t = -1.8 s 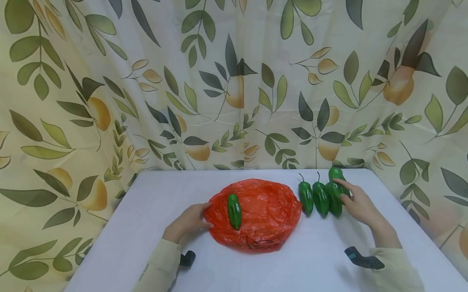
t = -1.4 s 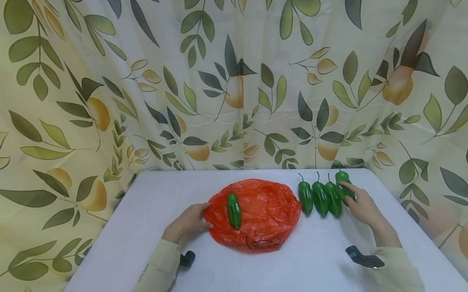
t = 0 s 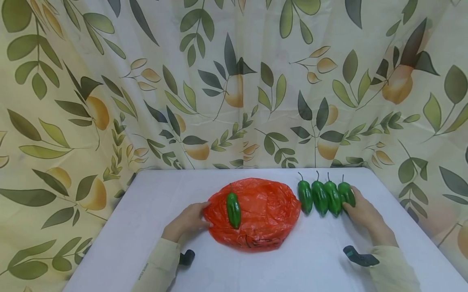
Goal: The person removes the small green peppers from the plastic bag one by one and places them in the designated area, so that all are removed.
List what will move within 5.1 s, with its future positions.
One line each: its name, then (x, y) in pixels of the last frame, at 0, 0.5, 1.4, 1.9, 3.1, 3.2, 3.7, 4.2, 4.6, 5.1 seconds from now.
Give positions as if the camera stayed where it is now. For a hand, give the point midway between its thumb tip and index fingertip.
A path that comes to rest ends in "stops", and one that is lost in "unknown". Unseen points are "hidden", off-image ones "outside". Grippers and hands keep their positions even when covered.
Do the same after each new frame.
small green pepper: (233, 209) (233, 209) (233, 209) (233, 209) (233, 209) (233, 209) (234, 210) (237, 208) (240, 205) (243, 200)
right hand: (356, 193) (360, 191) (311, 183) (277, 190) (242, 214) (242, 215) (239, 217) (243, 214) (246, 213) (250, 206)

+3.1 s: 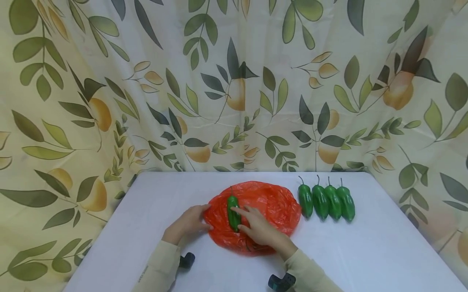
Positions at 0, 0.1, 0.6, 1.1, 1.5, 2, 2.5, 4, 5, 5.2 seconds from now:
small green pepper: (233, 213) (233, 213) (234, 212) (238, 211) (240, 208) (244, 203) (248, 198) (279, 192) (304, 184) (311, 182)
right hand: (243, 217) (242, 218) (240, 220) (244, 217) (247, 216) (251, 209) (256, 204) (287, 199) (310, 190) (317, 188)

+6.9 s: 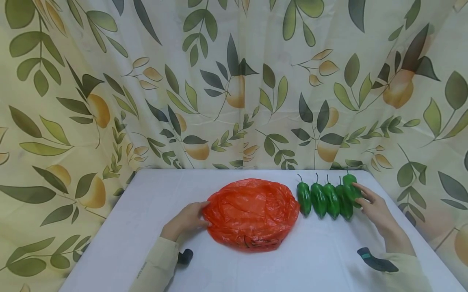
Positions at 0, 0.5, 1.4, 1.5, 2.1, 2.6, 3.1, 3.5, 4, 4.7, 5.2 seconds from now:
small green pepper: (352, 191) (352, 194) (359, 198) (360, 199) (359, 201) (361, 201) stops
right hand: (364, 189) (365, 192) (373, 195) (374, 195) (372, 199) (372, 199) (372, 196) (372, 195) (374, 195) (378, 194) (373, 191)

